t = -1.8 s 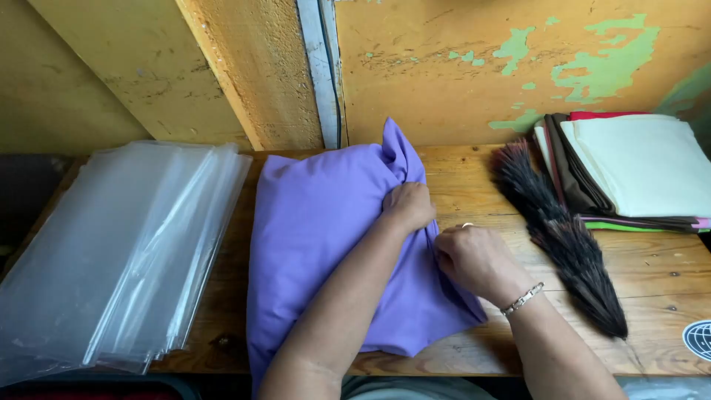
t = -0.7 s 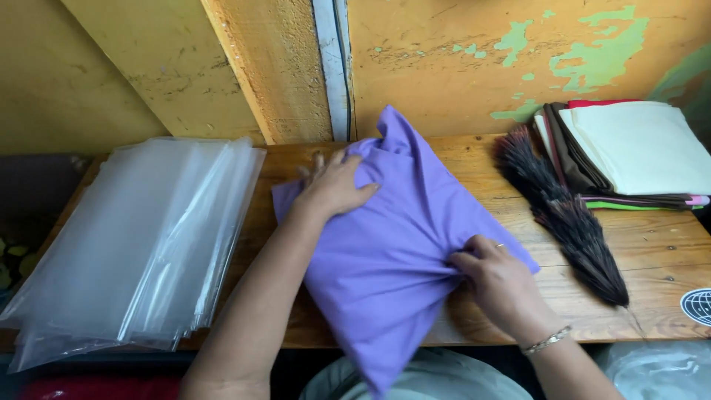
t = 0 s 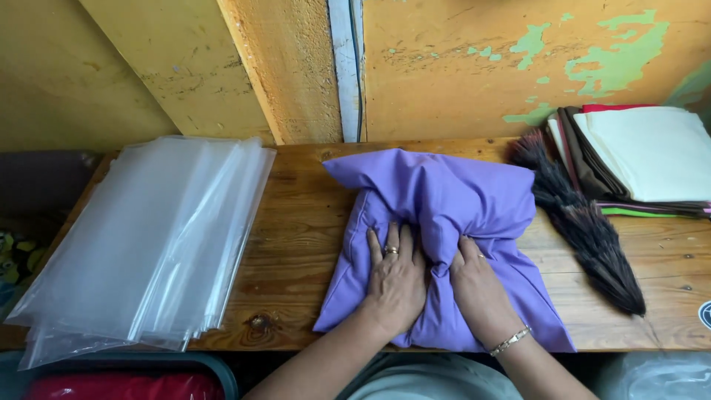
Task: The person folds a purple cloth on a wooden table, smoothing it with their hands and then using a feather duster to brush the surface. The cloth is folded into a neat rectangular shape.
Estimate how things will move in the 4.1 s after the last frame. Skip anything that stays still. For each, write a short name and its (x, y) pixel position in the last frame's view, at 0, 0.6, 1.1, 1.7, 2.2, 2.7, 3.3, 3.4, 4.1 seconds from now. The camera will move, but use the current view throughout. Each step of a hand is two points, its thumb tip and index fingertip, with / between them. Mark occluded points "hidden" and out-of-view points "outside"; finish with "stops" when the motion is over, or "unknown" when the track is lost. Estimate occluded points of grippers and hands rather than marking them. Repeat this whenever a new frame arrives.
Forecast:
purple fabric-covered cushion: (439, 249) (443, 239) (441, 232) (437, 255) (432, 231) (442, 276) (435, 283) (442, 275) (450, 247)
left hand: (421, 265)/(421, 237) (425, 250)/(408, 242) (427, 277)/(421, 233) (388, 271)/(381, 260) (424, 236)/(414, 196) (371, 258)/(358, 210) (411, 234)/(407, 225) (395, 210)/(405, 193) (450, 258)/(440, 226)
right hand: (453, 269)/(445, 240) (492, 236)/(489, 230) (452, 281)/(457, 256) (502, 272)/(499, 266) (442, 248)/(424, 190) (533, 290)/(514, 246) (460, 233)/(458, 223) (464, 227)/(503, 215) (455, 273)/(455, 258)

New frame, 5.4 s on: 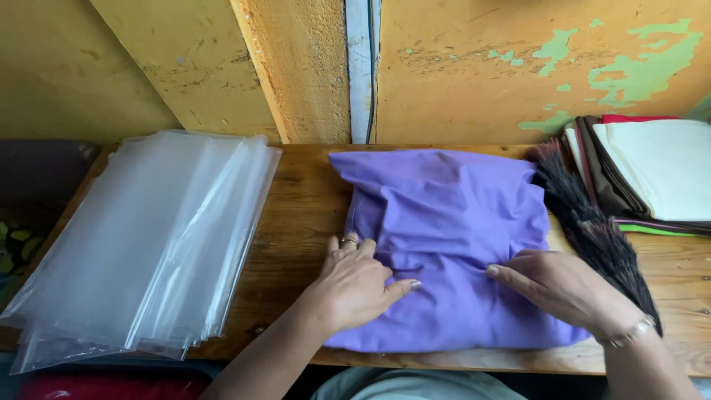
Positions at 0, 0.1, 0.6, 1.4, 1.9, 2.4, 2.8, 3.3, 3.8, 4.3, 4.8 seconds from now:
purple fabric-covered cushion: (450, 253) (450, 257) (450, 233) (467, 245) (442, 248) (438, 225) (437, 251) (436, 229) (428, 215) (446, 213) (456, 241)
left hand: (417, 283)/(386, 286) (418, 280)/(387, 269) (440, 251)/(438, 214) (443, 290)/(427, 255) (445, 267)/(420, 209) (414, 246)/(424, 224) (460, 332)/(444, 258) (432, 283)/(425, 280) (453, 329)/(426, 269) (457, 307)/(424, 291) (459, 263)/(432, 196)
right hand: (489, 273)/(521, 297) (507, 296)/(510, 248) (454, 259)/(447, 226) (462, 273)/(459, 242) (454, 359)/(455, 304) (467, 276)/(474, 270) (495, 281)/(514, 229) (477, 235)/(490, 210) (439, 288)/(440, 247) (474, 229)/(502, 221) (467, 230)/(474, 174)

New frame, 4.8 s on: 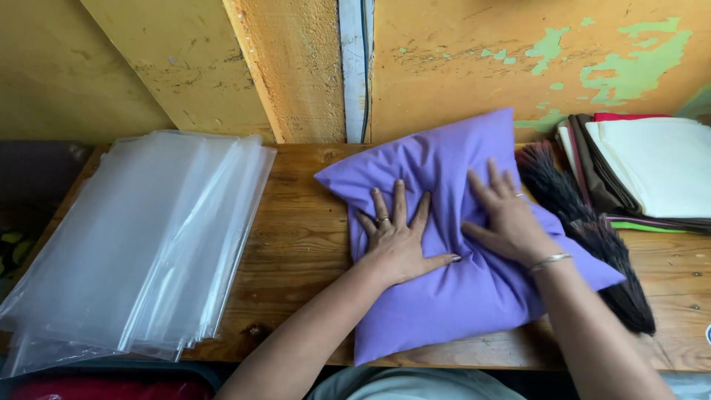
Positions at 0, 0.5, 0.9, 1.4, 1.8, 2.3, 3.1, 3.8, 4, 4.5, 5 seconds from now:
purple fabric-covered cushion: (450, 239) (458, 274) (455, 265) (453, 271) (456, 258) (452, 256) (445, 247) (445, 234) (439, 238) (450, 231) (420, 242)
left hand: (453, 261)/(425, 194) (417, 280)/(419, 252) (438, 228)/(424, 186) (437, 230)/(429, 220) (445, 237)/(413, 178) (440, 231)/(411, 180) (412, 201)/(364, 198) (414, 199)/(370, 162) (452, 277)/(421, 191) (467, 322)/(479, 256) (366, 272)/(391, 249)
right hand: (461, 228)/(467, 172) (484, 260)/(488, 254) (444, 208)/(458, 173) (445, 219)/(441, 206) (471, 159)/(488, 145) (467, 177)/(473, 149) (490, 167)/(517, 145) (474, 205)/(491, 156) (460, 199)/(468, 184) (506, 170)/(524, 142) (523, 208)/(531, 218)

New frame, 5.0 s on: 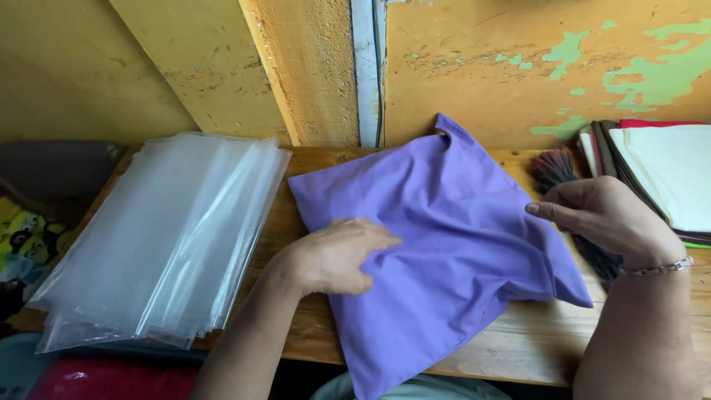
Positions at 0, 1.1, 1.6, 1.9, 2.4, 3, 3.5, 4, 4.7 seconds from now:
purple fabric-covered cushion: (428, 247) (414, 273) (411, 273) (408, 272) (412, 276) (403, 284) (406, 275) (412, 269) (435, 264)
left hand: (370, 274)/(397, 253) (405, 254)/(396, 218) (426, 232)/(406, 192) (411, 227)/(405, 199) (403, 211)/(398, 203) (403, 199)/(398, 186) (412, 201)/(394, 177) (412, 227)/(390, 193) (421, 222)/(400, 186)
right hand: (536, 216)/(545, 227) (532, 225)/(519, 210) (445, 227)/(440, 196) (429, 239)/(428, 225) (440, 220)/(446, 218) (409, 251)/(412, 218) (426, 243)/(424, 216) (482, 260)/(496, 220) (459, 249)/(459, 211)

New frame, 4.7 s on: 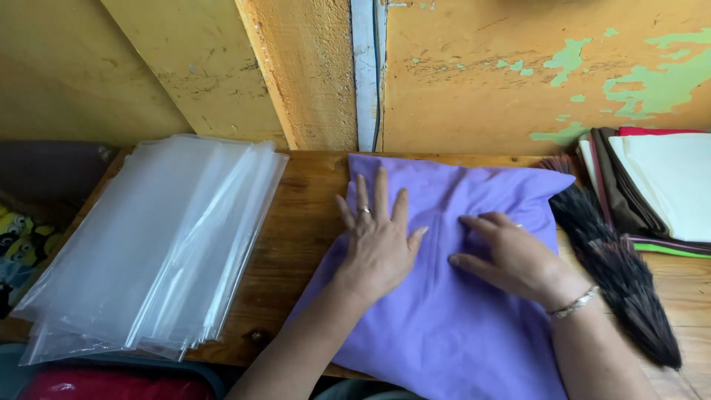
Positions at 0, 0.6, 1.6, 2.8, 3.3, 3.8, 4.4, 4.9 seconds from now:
purple fabric-covered cushion: (435, 272) (431, 262) (452, 284) (444, 287) (443, 290) (443, 281) (441, 272) (428, 241)
left hand: (422, 230)/(401, 193) (418, 263)/(407, 220) (417, 230)/(400, 215) (434, 212)/(423, 183) (429, 244)/(420, 205) (421, 215)/(412, 203) (421, 251)/(411, 229) (397, 202)/(362, 194)
right hand: (459, 258)/(459, 218) (432, 238)/(426, 204) (492, 215)/(490, 209) (445, 229)/(439, 198) (452, 230)/(452, 210) (471, 225)/(465, 202) (459, 230)/(456, 208) (515, 228)/(507, 218)

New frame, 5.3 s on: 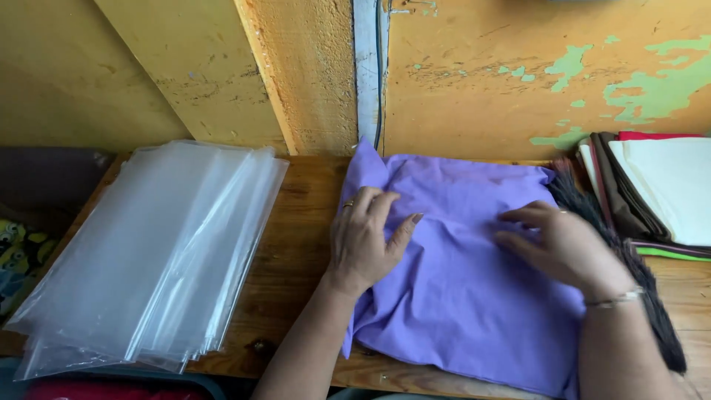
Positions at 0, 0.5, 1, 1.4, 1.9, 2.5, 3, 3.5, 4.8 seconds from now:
purple fabric-covered cushion: (461, 264) (450, 261) (435, 294) (416, 280) stops
left hand: (418, 218)/(398, 198) (433, 252)/(420, 213) (398, 269)/(384, 240) (456, 250)/(443, 208) (455, 266)/(444, 218) (442, 248)/(424, 214) (442, 245)/(432, 228) (439, 246)/(434, 227) (419, 226)/(404, 200)
right hand: (497, 240)/(500, 221) (479, 220)/(487, 202) (517, 240)/(519, 231) (486, 230)/(487, 222) (469, 217)/(463, 210) (457, 232)/(462, 227) (459, 223)/(467, 227) (450, 232)/(454, 229) (458, 236)/(458, 225)

